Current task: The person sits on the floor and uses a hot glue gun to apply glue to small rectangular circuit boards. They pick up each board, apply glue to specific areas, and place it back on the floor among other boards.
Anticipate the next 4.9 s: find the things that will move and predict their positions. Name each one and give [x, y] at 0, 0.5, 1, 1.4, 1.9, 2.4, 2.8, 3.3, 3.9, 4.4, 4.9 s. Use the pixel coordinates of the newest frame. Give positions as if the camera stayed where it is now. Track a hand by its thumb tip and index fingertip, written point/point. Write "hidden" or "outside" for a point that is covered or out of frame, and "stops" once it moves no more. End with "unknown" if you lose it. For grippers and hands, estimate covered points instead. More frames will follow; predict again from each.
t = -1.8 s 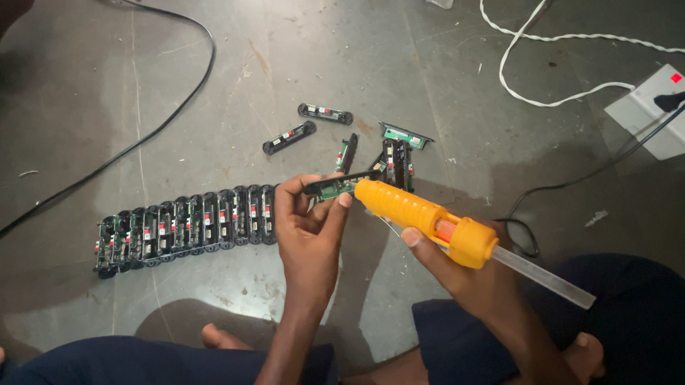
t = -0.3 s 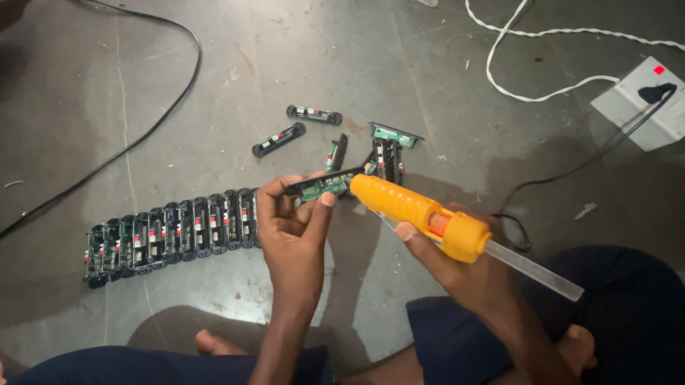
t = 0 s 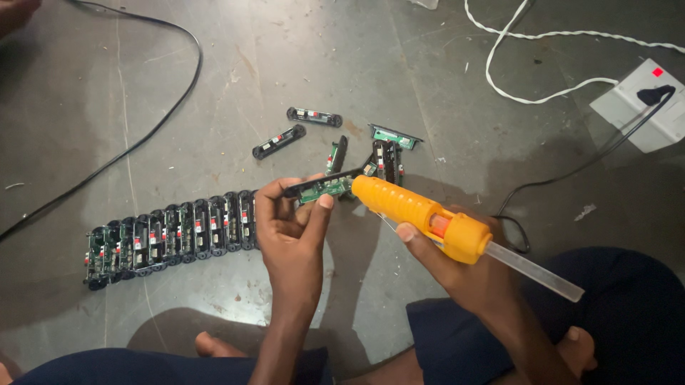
yellow hot glue gun: [428, 217] [431, 216] [431, 218] [425, 222] [434, 214] [496, 192] [458, 205] [437, 219] [443, 215] [453, 208] [454, 207]
green circuit board with black faceplate: [323, 186] [323, 187] [322, 186] [323, 188] [322, 186] [304, 186] [314, 186] [329, 188] [328, 183] [336, 184] [341, 188]
left hand: [325, 200]/[299, 182] [324, 200]/[295, 181] [323, 201]/[295, 182] [327, 202]/[297, 182] [322, 201]/[292, 181] [304, 197]/[276, 180] [313, 200]/[279, 167] [324, 200]/[300, 168] [329, 206]/[305, 194] [333, 208]/[310, 196] [338, 210]/[316, 198]
right hand: [402, 234]/[415, 226] [405, 234]/[419, 227] [404, 233]/[417, 226] [400, 238]/[408, 225] [406, 231]/[420, 225] [521, 200]/[474, 212] [440, 224]/[434, 224] [422, 245]/[419, 237] [414, 254]/[414, 232] [428, 233]/[430, 223] [432, 232]/[433, 223]

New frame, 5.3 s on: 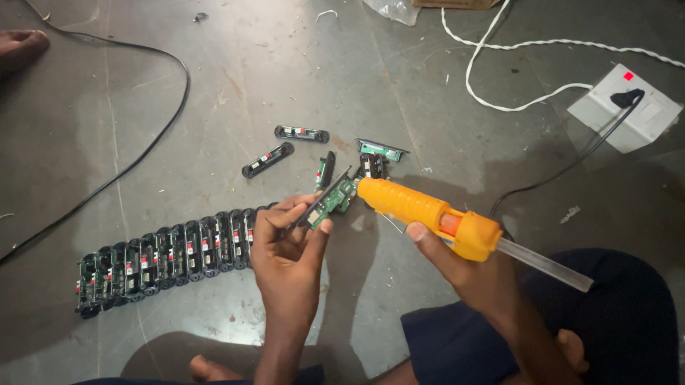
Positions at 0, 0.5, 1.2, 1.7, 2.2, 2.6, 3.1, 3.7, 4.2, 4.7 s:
yellow hot glue gun: [437, 216] [436, 216] [489, 188] [468, 209] [413, 237] [409, 238] [415, 234] stops
green circuit board with black faceplate: [327, 201] [325, 201] [319, 197] [326, 191] [332, 187] [334, 188] [334, 188] [337, 190] [341, 193] [336, 191]
left hand: [325, 224]/[303, 212] [322, 224]/[299, 212] [314, 219]/[295, 201] [315, 219]/[296, 187] [325, 221]/[308, 187] [324, 223]/[310, 187] [326, 223]/[313, 187] [327, 224]/[315, 188] [333, 226]/[319, 189] [326, 223]/[313, 189]
right hand: [415, 240]/[421, 232] [413, 242]/[421, 233] [469, 192]/[459, 203] [449, 225]/[438, 229] [393, 259]/[395, 240] [390, 261]/[397, 251] [391, 266]/[391, 248] [398, 259]/[405, 244] [394, 256]/[401, 242] [395, 258]/[404, 248]

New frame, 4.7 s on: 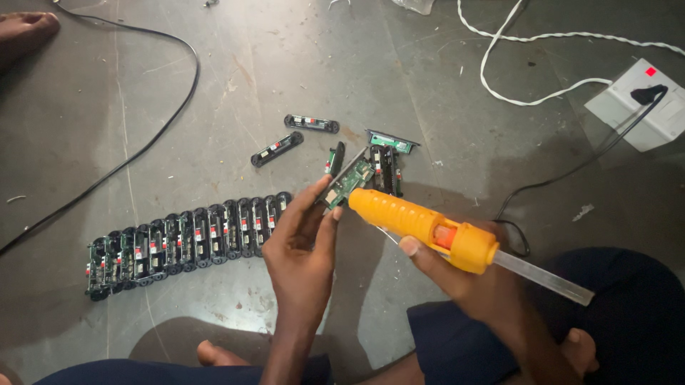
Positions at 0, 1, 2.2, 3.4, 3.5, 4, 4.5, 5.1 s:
yellow hot glue gun: [430, 228] [501, 172] [493, 180] [424, 244] [424, 245] [420, 244] [423, 241] [476, 199]
green circuit board with black faceplate: [348, 181] [389, 206] [417, 270] [300, 195] [301, 195] [308, 196] [302, 195] [306, 202]
left hand: [337, 214]/[324, 178] [370, 240]/[361, 206] [402, 284]/[411, 267] [312, 211]/[297, 197] [312, 209]/[298, 197] [320, 211]/[306, 199] [314, 211]/[299, 192] [314, 216]/[289, 188]
right hand: [407, 252]/[416, 242] [466, 184]/[462, 164] [454, 200]/[448, 197] [401, 265]/[419, 253] [400, 266]/[418, 255] [395, 263]/[420, 254] [399, 263]/[416, 252] [454, 213]/[441, 213]

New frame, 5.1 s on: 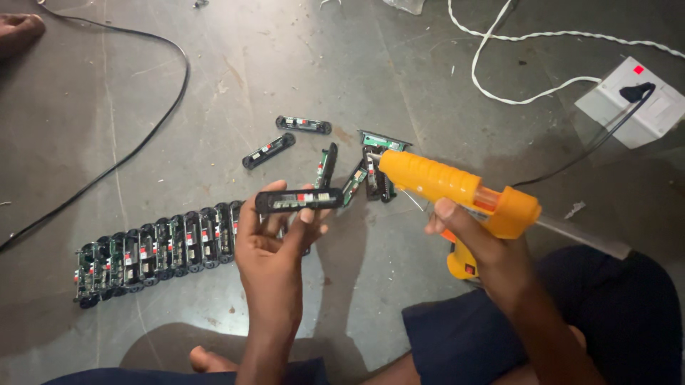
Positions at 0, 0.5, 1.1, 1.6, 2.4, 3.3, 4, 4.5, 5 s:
yellow hot glue gun: [469, 195] [463, 194] [461, 194] [454, 196] [453, 193] [450, 191] [446, 208] [428, 220] [424, 223]
green circuit board with black faceplate: [300, 200] [319, 212] [343, 230] [347, 241] [365, 237] [389, 241] [322, 205] [328, 202] [329, 200]
left hand: [308, 214]/[283, 186] [277, 209]/[311, 202] [337, 230]/[334, 223] [332, 258]/[331, 245] [361, 245]/[347, 244] [379, 267]/[384, 250] [321, 217]/[294, 173] [329, 210]/[304, 162] [337, 216]/[319, 170]
right hand: [447, 208]/[434, 209] [438, 209]/[432, 199] [435, 208]/[431, 195] [430, 210]/[427, 206] [426, 214]/[426, 208] [426, 212]/[426, 204] [428, 228]/[420, 228] [403, 251]/[408, 230] [401, 247]/[408, 230]

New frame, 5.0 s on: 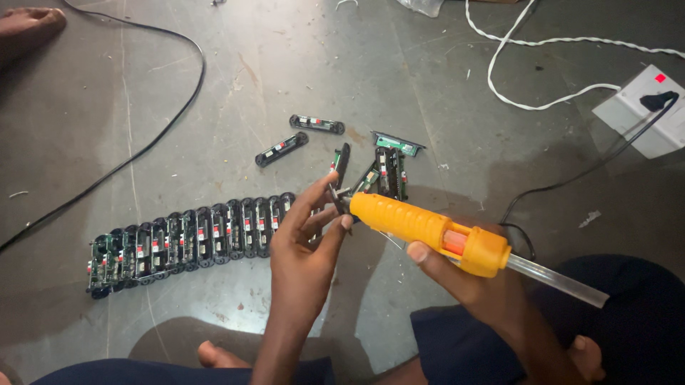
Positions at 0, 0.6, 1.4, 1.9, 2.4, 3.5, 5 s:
green circuit board with black faceplate: [341, 206] [343, 203] [346, 205] [345, 207] [344, 207] [342, 204] [356, 219]
left hand: [349, 222]/[332, 175] [345, 222]/[332, 177] [348, 218]/[331, 175] [348, 218]/[330, 173] [347, 218]/[329, 173] [336, 210]/[325, 177] [349, 215]/[342, 184]

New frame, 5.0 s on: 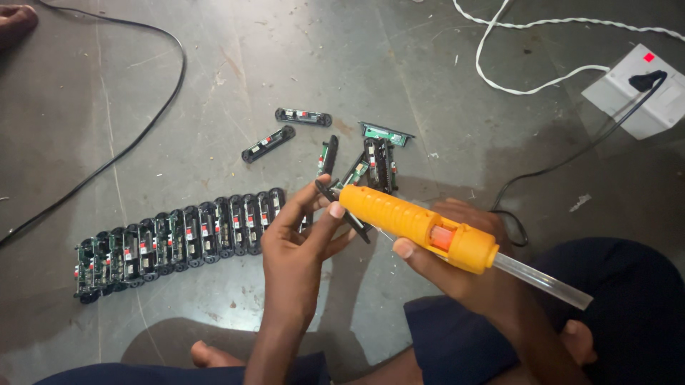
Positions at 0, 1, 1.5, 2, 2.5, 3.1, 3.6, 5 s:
yellow hot glue gun: [426, 227] [429, 224] [431, 223] [431, 224] [431, 223] [485, 181] [425, 224] [416, 233]
green circuit board with black faceplate: [344, 212] [349, 217] [349, 215] [350, 219] [349, 218] [327, 205] [286, 189] [299, 191]
left hand: [336, 208]/[329, 177] [337, 207]/[331, 181] [337, 207]/[331, 181] [337, 206]/[333, 184] [334, 206]/[332, 185] [314, 201]/[317, 188] [269, 196]/[263, 177] [290, 194]/[277, 172]
right hand: [399, 249]/[411, 239] [401, 245]/[416, 236] [402, 243]/[419, 234] [404, 243]/[419, 236] [402, 242]/[416, 234] [453, 189]/[472, 203] [402, 247]/[412, 233] [389, 253]/[403, 237]

